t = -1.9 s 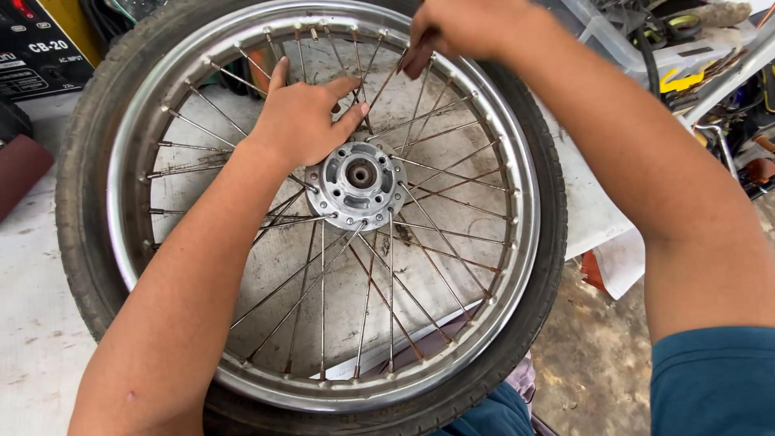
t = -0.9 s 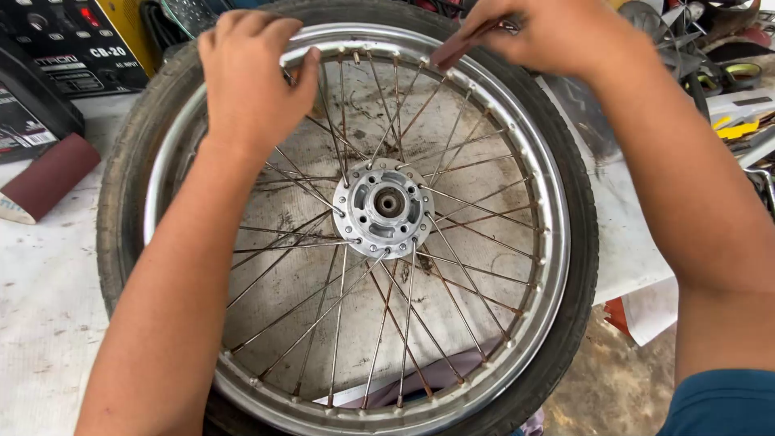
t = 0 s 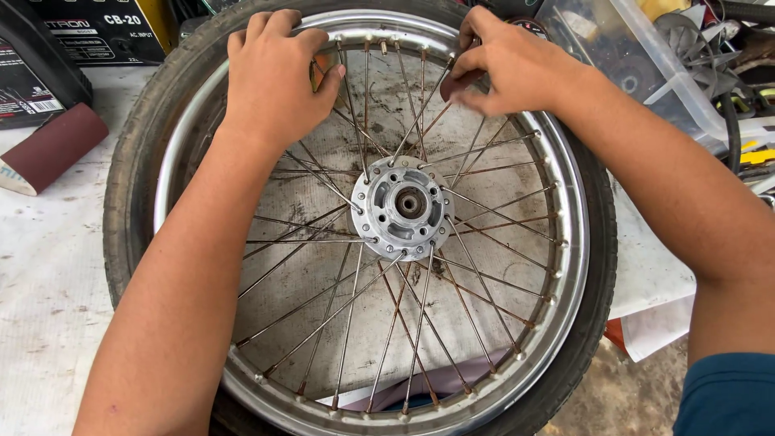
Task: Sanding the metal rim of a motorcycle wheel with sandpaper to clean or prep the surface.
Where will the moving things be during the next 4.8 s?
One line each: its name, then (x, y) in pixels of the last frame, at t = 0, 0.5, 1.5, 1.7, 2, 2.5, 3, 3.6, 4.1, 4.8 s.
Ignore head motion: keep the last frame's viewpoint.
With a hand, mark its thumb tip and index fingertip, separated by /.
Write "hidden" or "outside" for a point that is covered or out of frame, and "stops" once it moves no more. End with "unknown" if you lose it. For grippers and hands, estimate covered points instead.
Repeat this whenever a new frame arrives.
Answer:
maroon sandpaper piece with pale backing: (455, 85) (451, 82) (447, 53) (447, 46) (441, 40) (437, 46) (434, 63) (435, 62) (431, 66) (666, 163)
left hand: (337, 71)/(320, 52) (308, 56)/(285, 17) (320, 66)/(292, 24) (317, 66)/(291, 21) (315, 67)/(290, 20) (316, 68)/(290, 19) (317, 69)/(290, 22) (317, 71)/(292, 22) (317, 69)/(293, 21) (275, 144)/(242, 71)
right hand: (462, 94)/(454, 80) (457, 86)/(451, 76) (452, 56)/(444, 49) (452, 41)/(450, 32) (442, 51)/(439, 30) (442, 59)/(443, 33) (440, 69)/(426, 64) (434, 64)/(430, 52) (443, 58)/(434, 58) (676, 163)/(668, 150)

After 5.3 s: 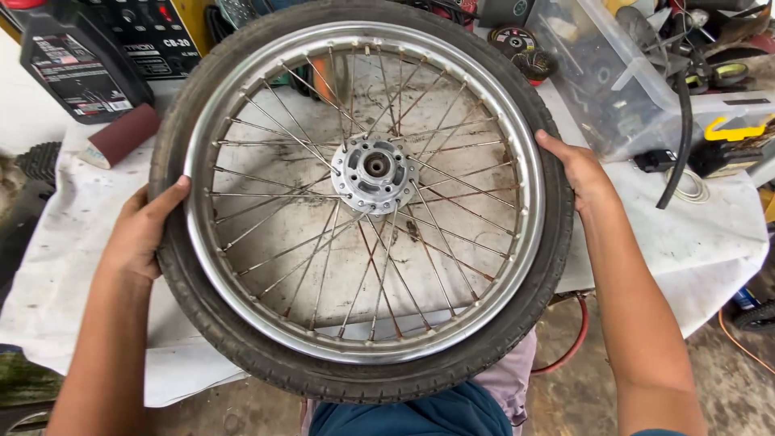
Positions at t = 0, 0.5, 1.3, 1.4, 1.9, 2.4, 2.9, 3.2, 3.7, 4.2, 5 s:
spoked motorcycle wheel with tire: (367, 188) (371, 166) (377, 129) (378, 133) (369, 118) (375, 117) (363, 111) (363, 111) (363, 111) (363, 111) (356, 117)
maroon sandpaper piece with pale backing: hidden hidden hidden hidden (389, 110) (356, 131) (331, 158) (328, 161) (362, 184) (376, 193) (297, 144)
left hand: (185, 179)/(188, 184) (169, 143)/(168, 136) (203, 74)/(191, 82) (204, 71)/(190, 81) (178, 81)/(194, 75) (174, 83)/(148, 69) (325, 171)/(295, 108) (329, 161)/(295, 151) (336, 178)/(362, 143) (336, 149)/(369, 106) (194, 85)/(198, 63)
right hand: (539, 134)/(535, 153) (554, 117)/(553, 131) (530, 101)/(537, 113) (533, 103)/(541, 116) (390, 123)/(395, 105) (366, 146)/(355, 125) (367, 151)/(355, 136) (378, 157)/(346, 149) (375, 227)/(347, 172) (394, 243)/(368, 185) (290, 203)/(281, 161)

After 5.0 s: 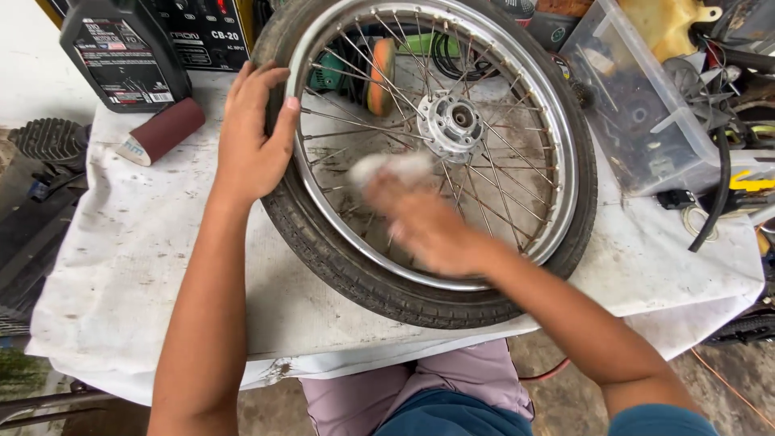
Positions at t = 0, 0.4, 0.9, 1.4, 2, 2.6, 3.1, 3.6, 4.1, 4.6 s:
maroon sandpaper piece with pale backing: (390, 172) (371, 190) (383, 168) (413, 173) (406, 155) (336, 112) (361, 138) (362, 100) (394, 151) (411, 135)
left hand: (290, 102)/(286, 76) (290, 107)/(289, 86) (298, 110)/(295, 88) (297, 109)/(296, 91) (299, 112)/(295, 93) (270, 98)/(283, 80) (262, 99)/(282, 80) (262, 95)/(281, 74) (267, 100)/(281, 80) (270, 101)/(284, 81)
right hand: (384, 233)/(364, 185) (384, 226)/(361, 204) (411, 220)/(387, 193) (426, 232)/(395, 215) (421, 195)/(402, 168) (325, 160)/(324, 108) (326, 208)/(315, 149) (313, 156)/(339, 99) (350, 196)/(371, 136) (394, 206)/(404, 125)

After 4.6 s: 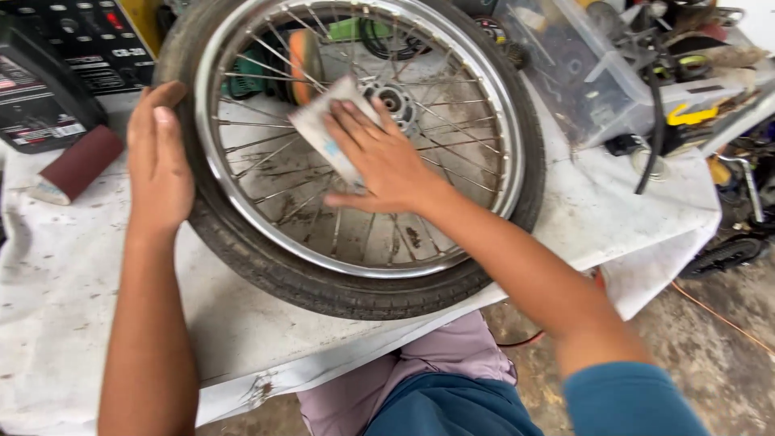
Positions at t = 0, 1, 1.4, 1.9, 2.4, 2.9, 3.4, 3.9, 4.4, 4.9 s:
maroon sandpaper piece with pale backing: (332, 124) (406, 135) (418, 129) (432, 116) (434, 103) (434, 112) (430, 112) (437, 88) (430, 123) (434, 89)
left hand: (157, 111)/(179, 88) (159, 110)/(173, 85) (159, 108)/(170, 82) (151, 109)/(159, 80) (151, 114)/(155, 82) (157, 111)/(154, 80) (238, 133)/(200, 91) (394, 68)/(364, 43) (396, 71)/(371, 61) (396, 68)/(373, 60)
right hand: (326, 200)/(325, 114) (353, 192)/(409, 129) (370, 169)/(422, 116) (370, 164)/(417, 120) (377, 146)/(421, 106) (380, 141)/(418, 106) (377, 162)/(420, 116) (377, 140)/(416, 99) (374, 176)/(418, 130) (405, 134)/(420, 91)

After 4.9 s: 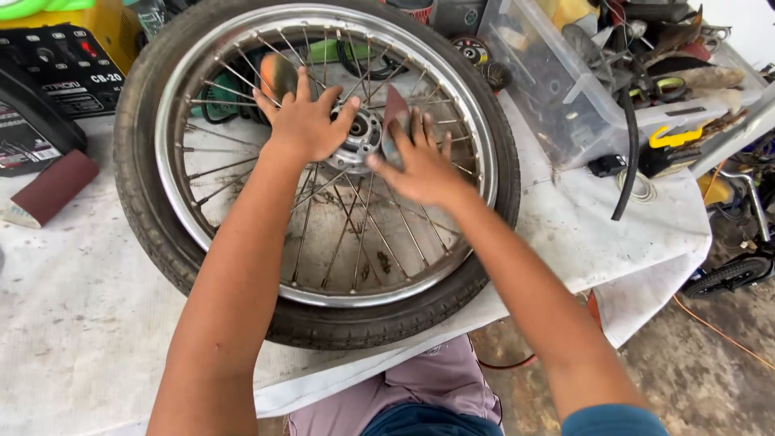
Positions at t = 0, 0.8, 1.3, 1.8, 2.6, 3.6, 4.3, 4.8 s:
maroon sandpaper piece with pale backing: (397, 119) (386, 108) (390, 158) (390, 159) (398, 131) (412, 108) (400, 111) (400, 100)
right hand: (365, 164)/(387, 120) (361, 170)/(388, 124) (350, 209)/(386, 163) (340, 216)/(387, 166) (335, 172)/(383, 131) (406, 135)/(405, 132) (390, 125)/(386, 100) (389, 127)/(380, 100)

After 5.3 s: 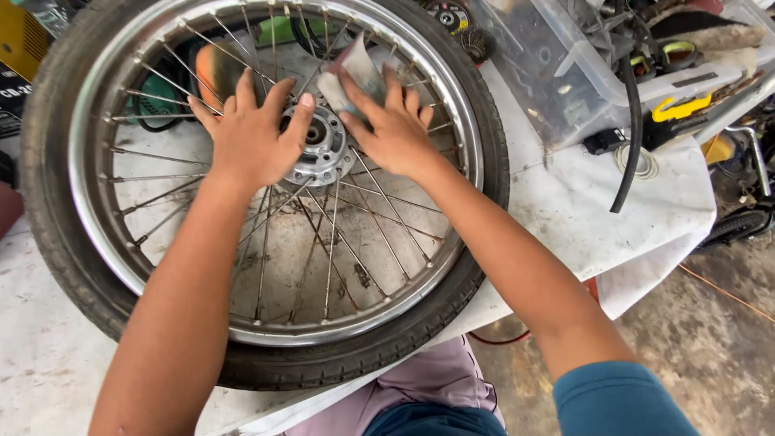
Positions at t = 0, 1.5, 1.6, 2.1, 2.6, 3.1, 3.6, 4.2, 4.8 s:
maroon sandpaper piece with pale backing: (351, 78) (354, 87) (364, 97) (372, 119) (378, 112) (383, 121) (345, 73) (381, 120) (378, 119)
left hand: (309, 96)/(296, 81) (313, 94)/(289, 69) (315, 96)/(287, 67) (311, 96)/(281, 60) (310, 94)/(269, 51) (313, 95)/(264, 49) (311, 95)/(260, 50) (311, 88)/(256, 45) (309, 89)/(247, 44)
right hand: (345, 114)/(343, 78) (347, 118)/(336, 86) (349, 132)/(339, 93) (379, 202)/(349, 150) (374, 197)/(356, 146) (366, 177)/(359, 145) (382, 136)/(339, 102) (395, 185)/(356, 153) (367, 192)/(350, 150)

